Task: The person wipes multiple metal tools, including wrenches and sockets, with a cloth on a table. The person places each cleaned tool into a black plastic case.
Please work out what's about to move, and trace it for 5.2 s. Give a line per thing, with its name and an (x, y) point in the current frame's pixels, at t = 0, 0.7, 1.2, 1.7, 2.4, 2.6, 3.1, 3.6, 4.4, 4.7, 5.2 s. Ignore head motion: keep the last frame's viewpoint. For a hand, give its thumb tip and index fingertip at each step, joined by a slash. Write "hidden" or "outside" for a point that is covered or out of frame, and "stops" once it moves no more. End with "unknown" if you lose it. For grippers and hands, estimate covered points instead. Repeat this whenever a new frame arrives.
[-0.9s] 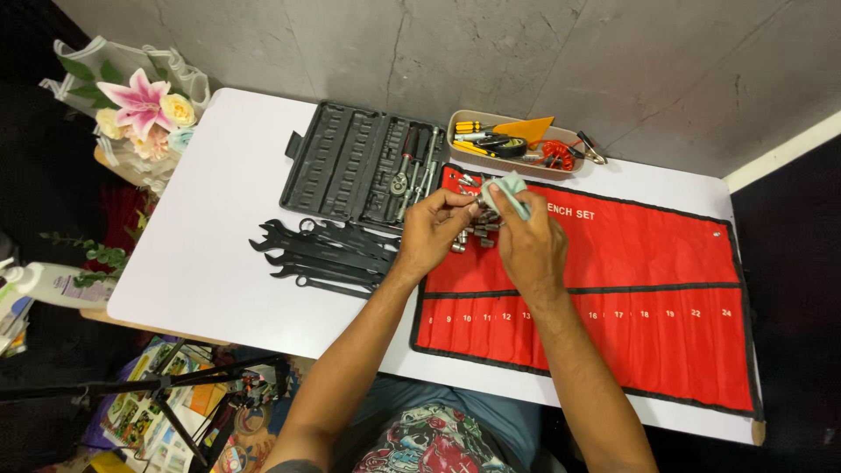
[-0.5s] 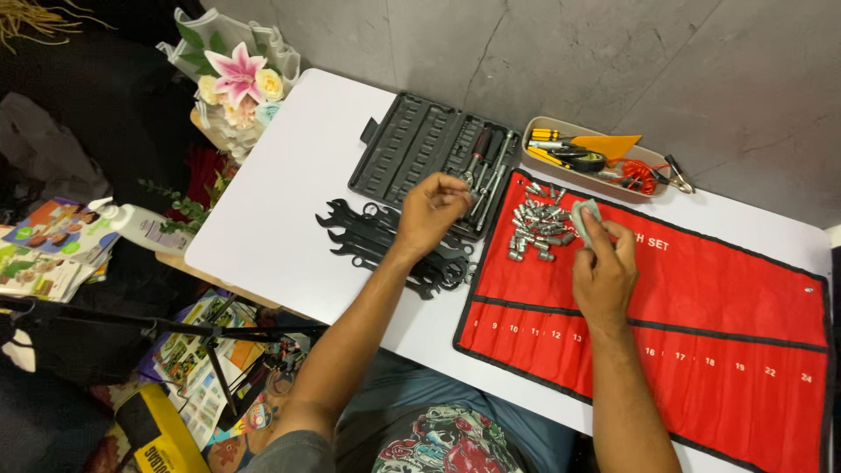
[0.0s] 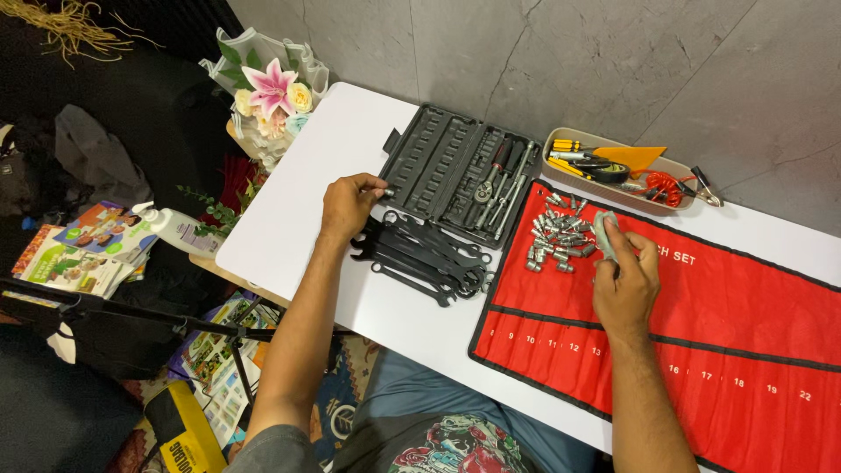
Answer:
pale green cloth: (606, 234) (614, 236) (616, 234) (627, 237) (625, 232) (615, 227) (617, 228) (614, 228) (637, 229) stops
slim chrome bit socket: hidden hidden hidden hidden (586, 213) (598, 213) (597, 219) (596, 220) (594, 223) (602, 234) (598, 230)
left hand: (383, 189)/(383, 184) (388, 201)/(392, 197) (419, 206)/(437, 192) (527, 228)/(537, 232) (584, 219)/(584, 208) (592, 219)/(598, 210) (587, 228)/(595, 221) (590, 229)/(602, 209) (589, 229)/(600, 210) (593, 236)/(605, 222) (588, 231)/(598, 221)
right hand: (613, 262)/(608, 220) (618, 264)/(619, 222) (617, 264)/(620, 224) (631, 267)/(634, 225) (626, 264)/(629, 225) (617, 261)/(616, 224) (616, 261)/(618, 223) (615, 262)/(612, 226) (635, 261)/(634, 223) stops

